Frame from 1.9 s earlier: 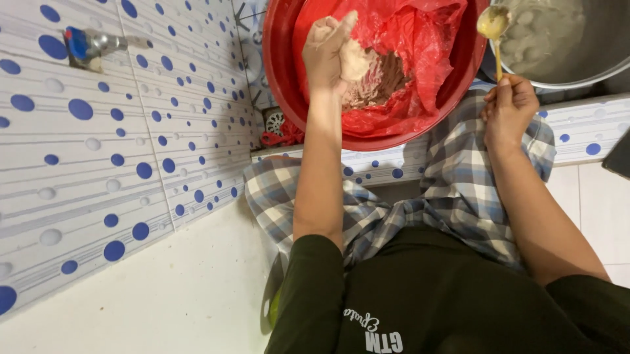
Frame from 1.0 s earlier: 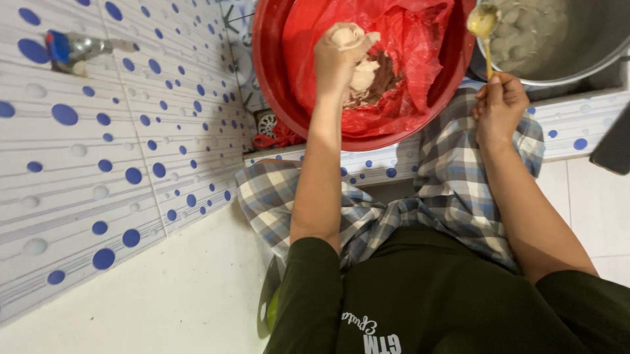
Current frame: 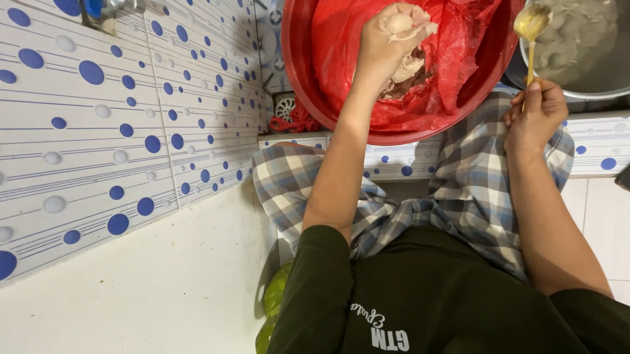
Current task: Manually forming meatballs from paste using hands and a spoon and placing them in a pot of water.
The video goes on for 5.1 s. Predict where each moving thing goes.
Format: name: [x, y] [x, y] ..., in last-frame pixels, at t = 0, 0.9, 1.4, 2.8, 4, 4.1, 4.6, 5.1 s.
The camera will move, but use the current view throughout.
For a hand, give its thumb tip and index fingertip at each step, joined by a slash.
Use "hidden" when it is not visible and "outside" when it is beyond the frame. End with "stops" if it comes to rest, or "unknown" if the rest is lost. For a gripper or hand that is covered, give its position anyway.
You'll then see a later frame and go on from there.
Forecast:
gold spoon: [532, 44] [532, 46] [534, 39] [434, 41] [595, 29] [556, 21] [507, 65] [510, 65]
handful of meat paste: [403, 37] [403, 34] [399, 39] [396, 59] [373, 66] [371, 70] [364, 77] [408, 60]
pale meatball: hidden hidden [395, 19] [407, 35] hidden hidden hidden hidden
left hand: [432, 29]/[419, 21] [436, 28]/[419, 22] [435, 32]/[427, 9] [424, 45]/[417, 43] [374, 75]/[382, 68] [374, 73]/[381, 67] [370, 79]/[368, 87] [415, 24]/[423, 34]
right hand: [538, 81]/[529, 86] [538, 84]/[530, 86] [540, 81]/[534, 85] [466, 62]/[460, 65] [613, 44]/[602, 41] [585, 63]/[578, 66] [522, 103]/[515, 96] [521, 100]/[513, 99]

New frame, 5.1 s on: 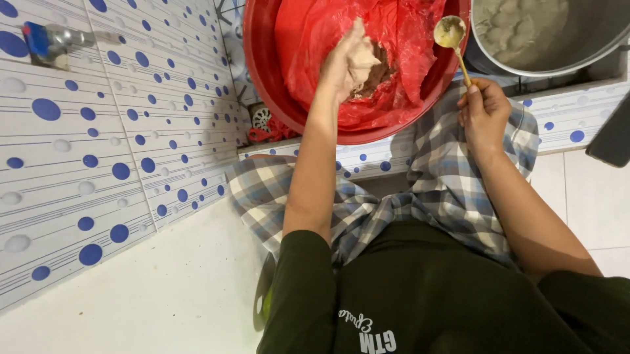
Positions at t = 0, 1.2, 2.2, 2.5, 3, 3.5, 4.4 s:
gold spoon: [458, 52] [454, 51] [454, 51] [455, 51] [455, 51] [455, 50] [420, 31]
left hand: [358, 24]/[371, 32] [358, 18]/[367, 38] [372, 25]/[370, 32] [382, 36]/[370, 33] [362, 21]/[371, 38] [384, 37]/[370, 32] [385, 40]/[371, 24]
right hand: [473, 85]/[466, 84] [469, 82]/[462, 82] [471, 82]/[463, 83] [471, 81]/[464, 83] [472, 82]/[463, 84] [471, 81]/[464, 83] [448, 53]/[439, 47]

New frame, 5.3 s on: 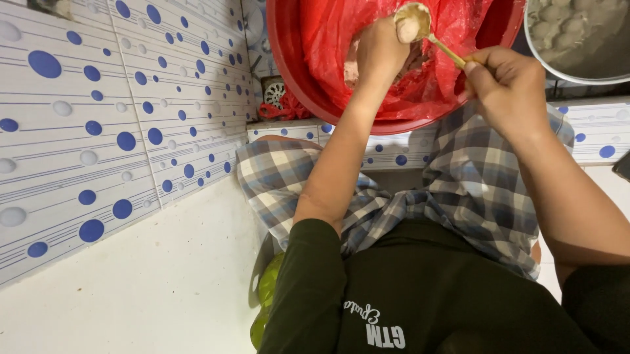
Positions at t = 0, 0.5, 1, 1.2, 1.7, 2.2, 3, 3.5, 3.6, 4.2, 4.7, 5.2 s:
gold spoon: [435, 41] [581, 29] [605, 14] [620, 10] [535, 11] [417, 88] [444, 86] [473, 90] [479, 90] [461, 81] stops
handful of meat paste: [390, 47] [392, 35] [390, 32] [393, 30] [392, 41] [396, 55] [366, 32] [511, 93] [500, 90] [403, 42] [402, 57] [420, 62]
left hand: [398, 38]/[403, 45] [395, 34]/[397, 42] [392, 32]/[396, 39] [395, 34]/[397, 39] [418, 18]/[392, 32] [402, 16]/[404, 20] [398, 18]/[374, 9] [495, 40]/[488, 112] [513, 43]/[516, 86] [447, 21]/[417, 28] [435, 42]/[420, 30] [411, 23]/[421, 48]
right hand: [470, 63]/[460, 70] [591, 39]/[587, 31] [621, 26]/[613, 25] [627, 18]/[618, 21] [553, 64]/[551, 47] [450, 104]/[441, 107] [465, 106]/[458, 100] [491, 112]/[480, 111] [494, 114]/[483, 112] [472, 108]/[465, 101] stops

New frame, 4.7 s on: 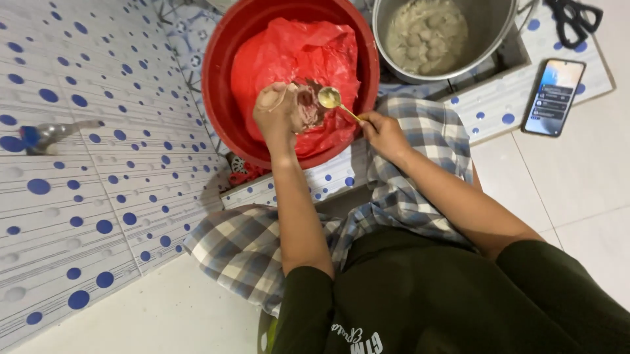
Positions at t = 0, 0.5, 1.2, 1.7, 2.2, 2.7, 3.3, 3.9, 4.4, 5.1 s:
gold spoon: [343, 107] [343, 107] [342, 106] [342, 106] [341, 106] [341, 106] [342, 107] [343, 108] [342, 72] [294, 88]
handful of meat paste: [280, 104] [291, 104] [286, 106] [291, 102] [286, 105] [290, 102] [296, 106] [286, 110] [281, 105] [292, 113]
left hand: [297, 88]/[284, 85] [267, 84]/[291, 95] [301, 88]/[292, 98] [303, 82]/[290, 81] [301, 85]/[292, 98] [306, 86]/[291, 80] [274, 83]/[293, 92] [305, 86]/[298, 110] [297, 88]/[290, 81] [305, 88]/[296, 83]
right hand: [360, 122]/[355, 118] [360, 121]/[354, 118] [361, 122]/[356, 120] [360, 122]/[355, 121] [360, 122]/[355, 121] [361, 123]/[355, 122] [363, 122]/[356, 122] [365, 123]/[360, 122] [368, 89]/[362, 91] [330, 100]/[316, 90]

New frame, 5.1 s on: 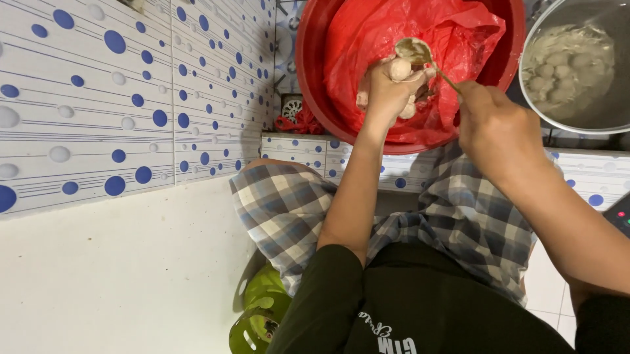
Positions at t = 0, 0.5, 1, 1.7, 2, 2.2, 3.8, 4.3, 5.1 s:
gold spoon: [436, 69] [466, 83] [586, 69] [471, 87] [462, 101] [457, 104] [459, 116] [460, 116] [441, 78]
handful of meat paste: [402, 91] [397, 83] [396, 74] [426, 115] [428, 115] [423, 116] [424, 122] [428, 131] [411, 105]
pale meatball: [399, 69] [440, 72] hidden hidden hidden hidden hidden hidden hidden
left hand: [434, 72]/[425, 61] [399, 83]/[409, 83] [408, 74]/[409, 64] [462, 77]/[455, 84] [458, 82]/[452, 80] [452, 86]/[451, 82] [459, 100]/[446, 99] [455, 94]/[446, 104] [437, 68]/[431, 73]
right hand: [470, 102]/[461, 84] [496, 106]/[488, 112] [602, 86]/[595, 97] [489, 120]/[492, 102] [544, 147]/[566, 126] outside unknown

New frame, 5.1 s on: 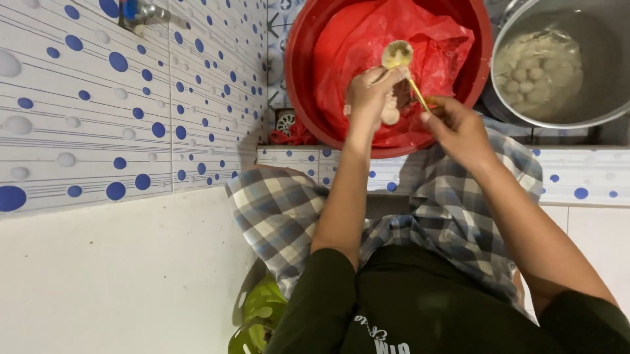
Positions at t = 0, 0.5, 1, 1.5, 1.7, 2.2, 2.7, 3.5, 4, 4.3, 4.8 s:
gold spoon: [409, 79] [415, 115] [424, 102] [421, 114] [426, 109] [424, 108] [424, 108] [425, 108] [425, 108] [424, 108] [432, 105]
handful of meat paste: [386, 104] [386, 96] [388, 91] [363, 88] [367, 80] [369, 83] [374, 85] [377, 87] [374, 84] stops
left hand: [405, 70]/[401, 74] [395, 66]/[391, 54] [403, 75]/[404, 70] [382, 75]/[372, 72] [390, 71]/[372, 90] [391, 78]/[383, 73] [384, 65]/[387, 81] [387, 68]/[388, 84] [399, 81]/[388, 82] [392, 70]/[396, 78] [399, 80]/[390, 84]
right hand: [427, 115]/[425, 103] [447, 127]/[440, 123] [456, 115]/[450, 113] [441, 134]/[436, 129] [441, 129]/[437, 126] [440, 129]/[437, 124] [441, 129]/[437, 125] [441, 129]/[437, 124] [441, 129]/[438, 124] [441, 130]/[437, 125] [447, 127]/[443, 123]

